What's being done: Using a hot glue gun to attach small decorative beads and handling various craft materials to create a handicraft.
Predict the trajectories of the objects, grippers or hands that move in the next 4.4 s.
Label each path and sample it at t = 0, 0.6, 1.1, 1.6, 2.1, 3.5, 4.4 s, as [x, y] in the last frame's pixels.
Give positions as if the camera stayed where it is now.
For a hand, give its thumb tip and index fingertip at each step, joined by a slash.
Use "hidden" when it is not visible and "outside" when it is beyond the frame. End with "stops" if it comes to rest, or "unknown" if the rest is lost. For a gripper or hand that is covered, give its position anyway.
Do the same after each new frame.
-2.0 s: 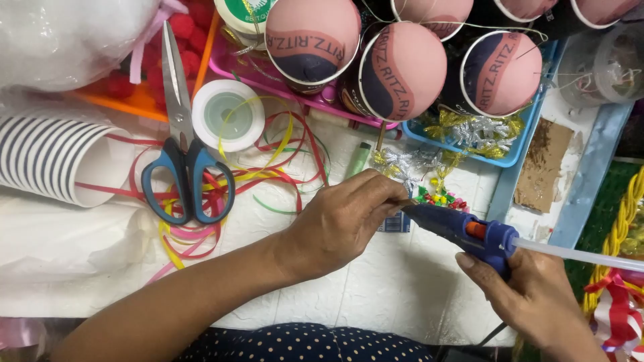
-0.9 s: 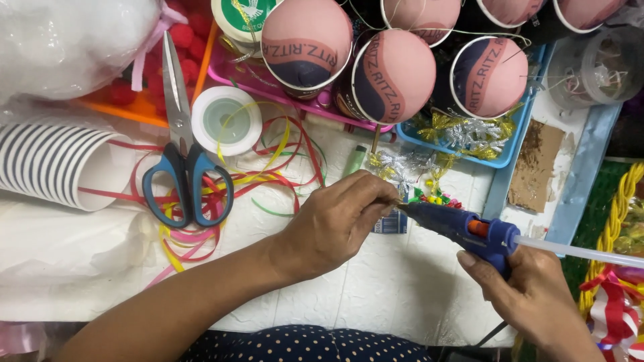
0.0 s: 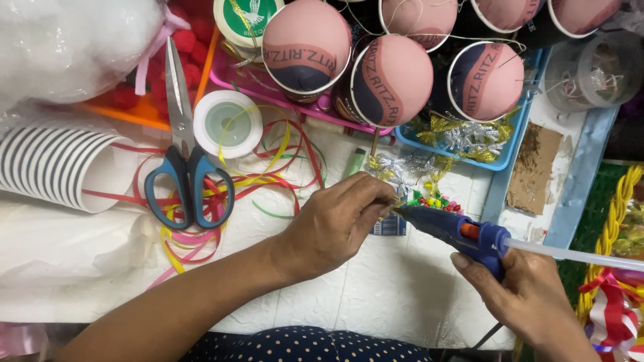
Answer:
blue hot glue gun: [461, 233] [464, 233] [489, 236] [622, 262] [620, 262] [619, 253] [582, 235]
thin wooden stick: hidden hidden hidden [374, 193] hidden [323, 240] [323, 240]
left hand: [386, 204]/[391, 199] [389, 204]/[392, 203] [393, 207]/[396, 207] [353, 216]/[361, 184] [352, 213]/[372, 206] [417, 183]/[431, 192] [389, 212]/[389, 202]
right hand: [458, 260]/[469, 278] [465, 258]/[473, 282] [482, 259]/[470, 268] [599, 281]/[572, 285] [595, 278]/[569, 290] [597, 265]/[569, 272] [568, 253]/[538, 252]

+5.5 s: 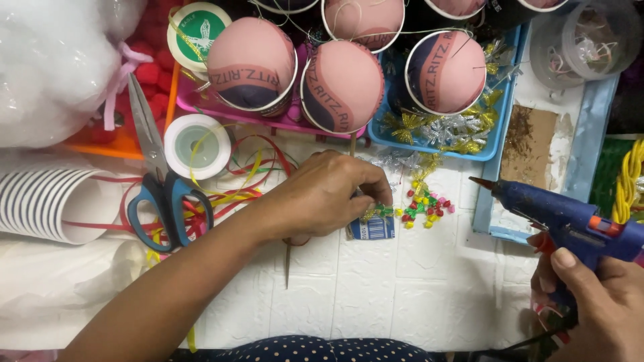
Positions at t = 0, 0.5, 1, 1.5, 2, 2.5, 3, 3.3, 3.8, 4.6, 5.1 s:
blue hot glue gun: [572, 223] [575, 225] [570, 221] [574, 222] [522, 241] [452, 240] [450, 238] [451, 240] [457, 243] [454, 242] [469, 242]
left hand: [365, 202]/[385, 203] [359, 218]/[374, 214] [366, 216]/[362, 213] [366, 212]/[360, 208] [360, 213]/[359, 210] [359, 214]/[359, 209] [362, 213]/[362, 207] [356, 216]/[366, 201] [361, 217]/[360, 214] [358, 212]/[356, 216] [356, 215]/[351, 213]
right hand: [554, 243]/[529, 250] [557, 247]/[533, 246] [557, 244]/[528, 246] [559, 244]/[532, 247] [514, 266]/[513, 301] [452, 264]/[444, 283] [448, 265]/[460, 304] [448, 266]/[465, 309] [455, 270]/[457, 295] [452, 271]/[456, 297] [468, 270]/[458, 269]

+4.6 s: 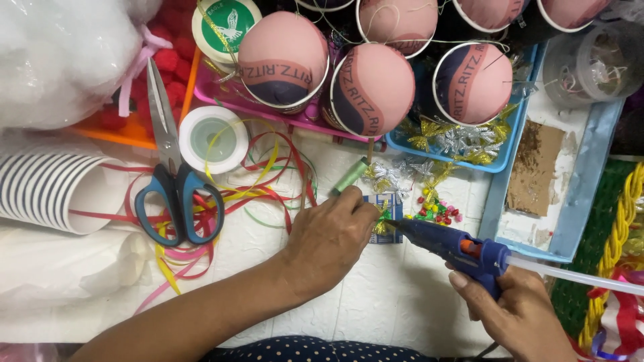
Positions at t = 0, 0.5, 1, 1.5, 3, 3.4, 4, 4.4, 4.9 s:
blue hot glue gun: [458, 249] [473, 250] [498, 252] [494, 246] [482, 246] [470, 250] [452, 253] stops
thin wooden stick: hidden hidden [298, 299] [299, 246] [400, 188] [396, 184] [396, 185] [398, 189] hidden
left hand: [369, 215]/[366, 218] [369, 218]/[364, 216] [350, 183]/[357, 170] [288, 219]/[286, 225] [403, 199]/[402, 184] [403, 194]/[401, 180] [400, 194]/[400, 185] [402, 198]/[402, 192] [409, 201]/[409, 197]
right hand: [455, 278]/[458, 303] [472, 278]/[461, 275] [493, 278]/[483, 271] [490, 273]/[484, 288] [479, 272]/[466, 263] [471, 278]/[457, 269] [449, 277]/[461, 315] stops

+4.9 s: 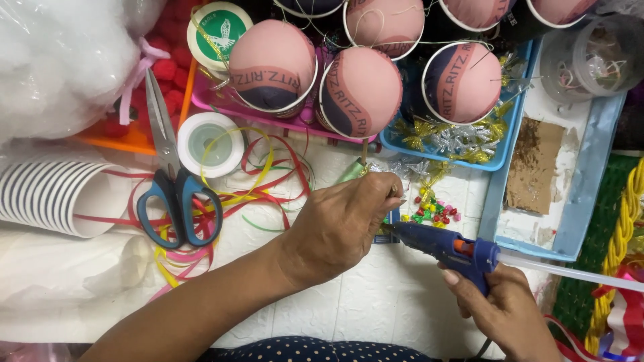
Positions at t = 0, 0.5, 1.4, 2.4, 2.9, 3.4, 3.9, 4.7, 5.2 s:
blue hot glue gun: [451, 250] [451, 251] [459, 246] [453, 247] [455, 248] [451, 244] [463, 245] [455, 246] [452, 245]
thin wooden stick: hidden hidden [382, 227] [362, 206] [376, 215] [383, 219] [379, 229] [382, 225] [383, 224]
left hand: [394, 199]/[395, 195] [397, 212]/[396, 212] [385, 227]/[390, 222] [370, 214]/[372, 200] [379, 220]/[382, 211] [386, 221]/[388, 211] [381, 231]/[385, 224] [386, 228]/[389, 221] [386, 225]/[387, 220]
right hand: [448, 272]/[462, 318] [448, 273]/[458, 317] [455, 272]/[461, 302] [451, 273]/[459, 301] [454, 275]/[458, 296] [449, 271]/[455, 293] [458, 272]/[450, 281] [448, 270]/[456, 297] [448, 270]/[452, 292]

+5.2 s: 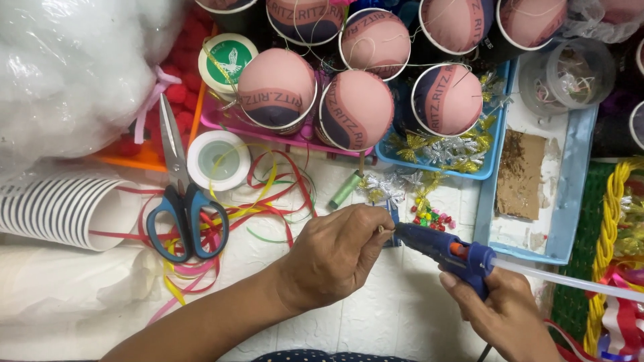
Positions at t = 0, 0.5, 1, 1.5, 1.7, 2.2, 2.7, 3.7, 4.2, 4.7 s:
blue hot glue gun: [449, 252] [448, 253] [446, 249] [440, 246] [442, 247] [447, 244] [451, 241] [521, 236] [534, 254] [525, 251]
thin wooden stick: [381, 229] [384, 229] [384, 234] [365, 227] [358, 224] [339, 217] [341, 220] [324, 194] [305, 180] [305, 180]
left hand: [385, 229]/[385, 225] [383, 228]/[388, 227] [384, 229]/[388, 229] [380, 237]/[385, 237] [376, 234]/[381, 238] [342, 221]/[353, 214] [348, 226]/[358, 216] [312, 220]/[299, 216] [357, 227]/[364, 229] [379, 213]/[391, 223]
right hand: [446, 277]/[452, 300] [444, 278]/[456, 303] [441, 273]/[468, 307] [435, 269]/[459, 300] [437, 271]/[461, 307] [446, 269]/[449, 295] [454, 269]/[450, 272] [517, 265]/[520, 295] [532, 281]/[511, 281] [519, 277]/[517, 290]

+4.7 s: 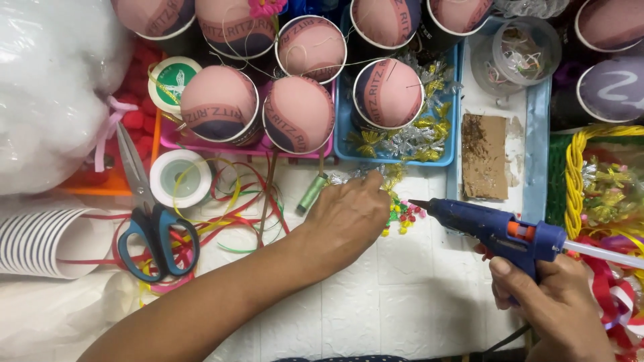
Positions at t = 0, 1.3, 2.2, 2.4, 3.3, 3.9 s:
blue hot glue gun: [498, 231] [467, 261] [461, 257] [458, 256] [457, 255] [476, 242]
left hand: [352, 211]/[365, 219] [334, 227]/[336, 221] [342, 228]/[342, 225] [341, 228]/[342, 224] [341, 229]/[341, 227] [316, 219]/[323, 227]
right hand: [495, 258]/[495, 270] [466, 289]/[453, 281] [462, 278]/[455, 273] [459, 279]/[453, 281] [458, 279]/[459, 294] [471, 268]/[466, 262]

